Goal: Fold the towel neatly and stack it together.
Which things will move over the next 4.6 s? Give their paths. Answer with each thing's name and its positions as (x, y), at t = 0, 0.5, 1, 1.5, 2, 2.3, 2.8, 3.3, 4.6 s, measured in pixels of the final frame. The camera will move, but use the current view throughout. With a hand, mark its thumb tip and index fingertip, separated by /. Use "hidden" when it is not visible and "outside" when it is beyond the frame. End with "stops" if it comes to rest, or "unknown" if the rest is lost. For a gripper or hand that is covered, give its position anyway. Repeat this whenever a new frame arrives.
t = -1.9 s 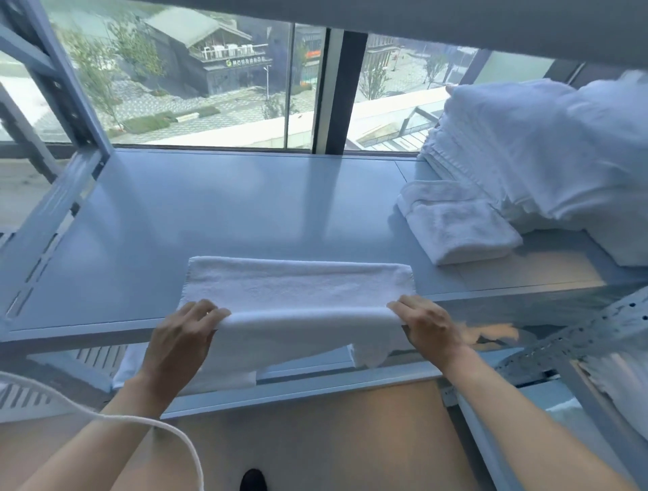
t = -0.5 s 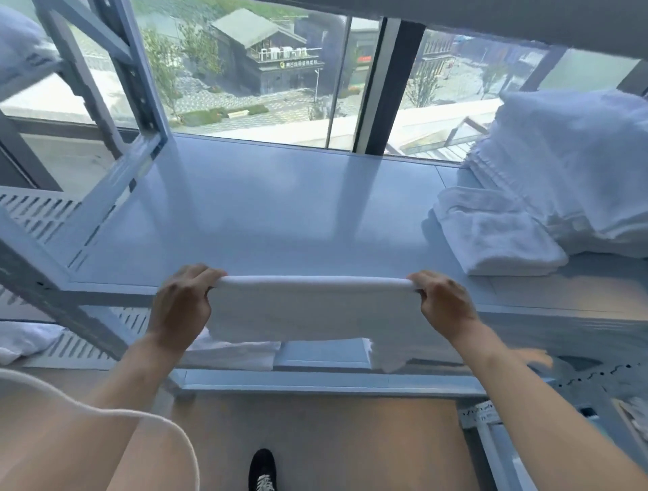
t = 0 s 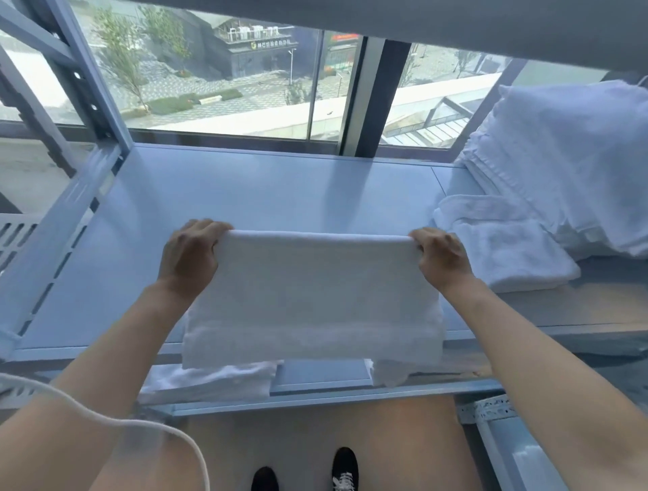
white hand towel: (316, 296) (318, 288) (321, 288) (327, 276) (328, 250) (322, 272) (323, 271) (317, 273) (329, 305)
left hand: (201, 245)/(225, 228) (326, 351)/(321, 311) (285, 350)/(305, 313) (217, 288)/(245, 270) (212, 195)/(238, 176) (209, 319)/(240, 291) (288, 291)/(287, 267) (255, 254)/(248, 230) (319, 326)/(313, 292)
right hand: (434, 254)/(417, 248) (335, 335)/(333, 304) (381, 345)/(355, 311) (426, 283)/(407, 270) (452, 206)/(431, 190) (442, 313)/(410, 289) (379, 304)/(367, 269) (385, 260)/(389, 238) (348, 315)/(338, 287)

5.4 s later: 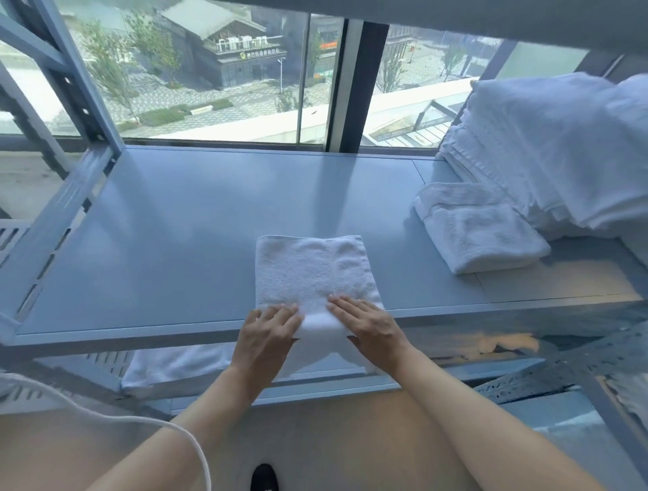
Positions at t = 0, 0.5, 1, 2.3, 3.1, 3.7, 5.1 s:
white hand towel: (316, 299) (411, 375) (483, 470) (338, 264) (363, 250) (360, 254) (363, 261)
left hand: (292, 339)/(296, 320) (390, 421)/(390, 410) (445, 452)/(447, 443) (279, 259)/(307, 242) (337, 291)/(352, 275) (309, 294)/(332, 266) (348, 264)/(337, 241)
right hand: (351, 336)/(332, 304) (463, 398)/(443, 385) (516, 428)/(500, 414) (362, 242)/(357, 229) (382, 298)/(375, 264) (408, 296)/(387, 270) (445, 224)/(453, 205)

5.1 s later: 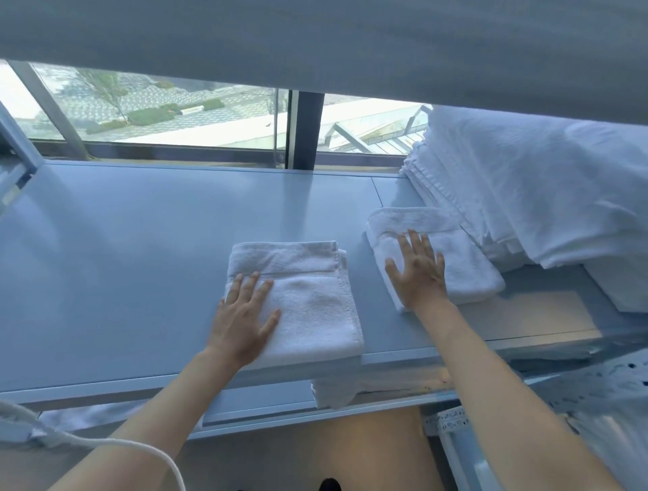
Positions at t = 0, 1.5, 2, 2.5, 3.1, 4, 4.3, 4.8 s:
white hand towel: (296, 302) (203, 315) (249, 274) (377, 255) (368, 271) (377, 275) (381, 287) (376, 295)
folded white hand towel: (437, 258) (380, 274) (380, 274) (380, 274) hidden hidden hidden hidden
left hand: (276, 307)/(268, 278) (167, 329)/(145, 303) (210, 283)/(189, 249) (347, 254)/(332, 224) (360, 250)/(345, 226) (362, 274)/(331, 247) (366, 283)/(334, 254) (350, 296)/(321, 263)
right hand: (390, 260)/(401, 237) (233, 307)/(273, 283) (286, 263)/(310, 226) (407, 242)/(425, 215) (370, 245)/(371, 218) (398, 266)/(410, 230) (406, 276)/(412, 243) (398, 289)/(420, 241)

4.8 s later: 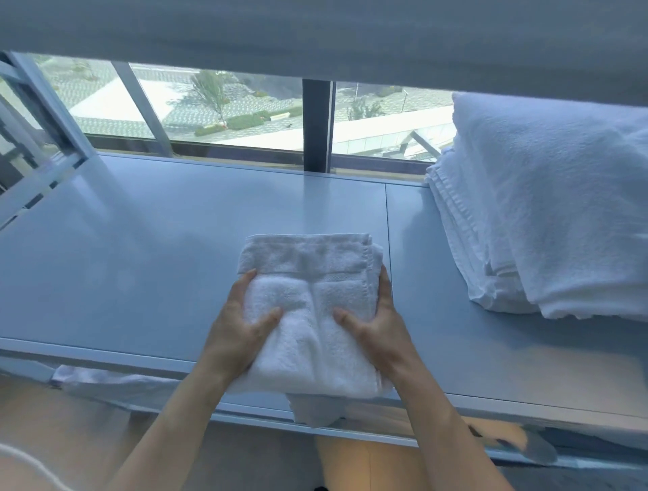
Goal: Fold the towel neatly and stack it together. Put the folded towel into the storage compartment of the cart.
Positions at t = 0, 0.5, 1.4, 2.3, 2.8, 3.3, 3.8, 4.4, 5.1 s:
white hand towel: (309, 312) (142, 366) hidden outside hidden hidden hidden hidden hidden
left hand: (279, 308)/(256, 268) (122, 373)/(69, 322) unknown
right hand: (334, 309)/(378, 258) (191, 342)/(223, 281) unknown

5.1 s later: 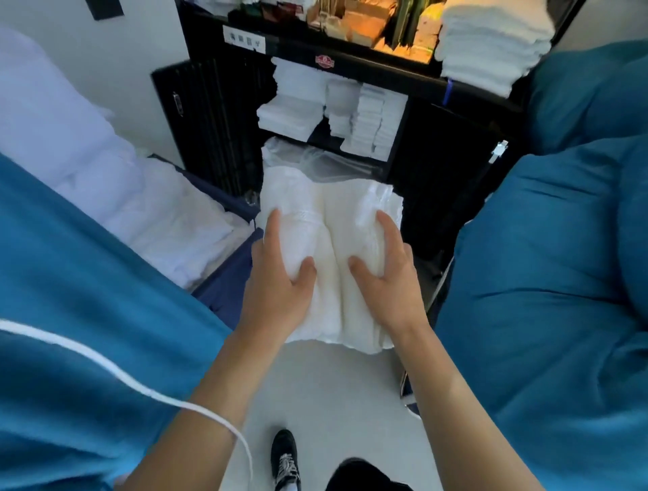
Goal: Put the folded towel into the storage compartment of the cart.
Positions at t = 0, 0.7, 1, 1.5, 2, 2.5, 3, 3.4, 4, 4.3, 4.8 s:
white hand towel: (330, 258) (351, 149) (359, 132) (320, 120) (289, 111) (286, 102) (290, 110) (291, 104) stops
left hand: (308, 256)/(273, 209) (341, 141)/(318, 109) (351, 125)/(334, 95) (310, 114)/(290, 91) (276, 105)/(261, 85) (270, 97)/(261, 78) (274, 102)/(268, 85) (277, 92)/(268, 84) (275, 91)/(268, 75) (277, 97)/(270, 84) (275, 95)/(268, 85)
right hand: (353, 255)/(383, 212) (369, 139)/(385, 112) (375, 125)/(389, 102) (332, 111)/(339, 92) (296, 101)/(305, 87) (296, 98)/(306, 86) (301, 107)/(310, 96) (301, 98)/(309, 96) (296, 104)/(308, 98) stops

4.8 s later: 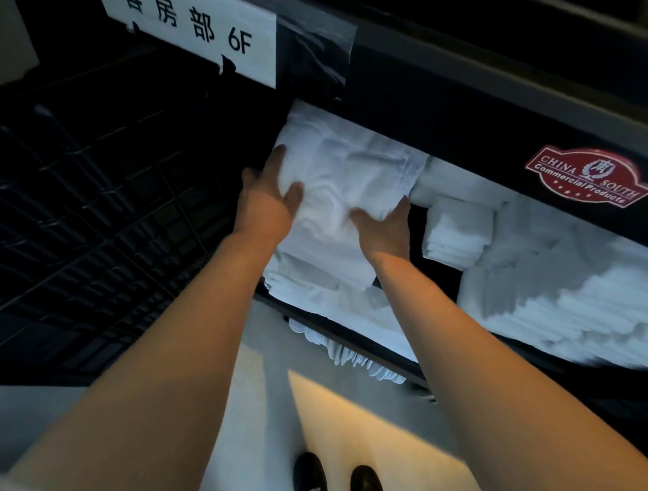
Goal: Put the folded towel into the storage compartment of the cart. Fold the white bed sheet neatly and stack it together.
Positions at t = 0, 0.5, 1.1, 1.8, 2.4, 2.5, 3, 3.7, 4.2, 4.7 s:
white hand towel: (342, 180) (335, 183) (333, 182) (329, 179) (342, 187) (342, 187) (342, 187) hidden hidden hidden
left hand: (299, 184)/(277, 148) (277, 206)/(251, 177) (259, 183)/(261, 167) (285, 192)/(291, 170) (223, 230)/(220, 189) (183, 241)/(180, 192) unknown
right hand: (355, 205)/(398, 193) (317, 240)/(333, 191) (328, 239)/(338, 184) (321, 181)/(330, 154) (301, 235)/(302, 195) (272, 238)/(271, 193) unknown

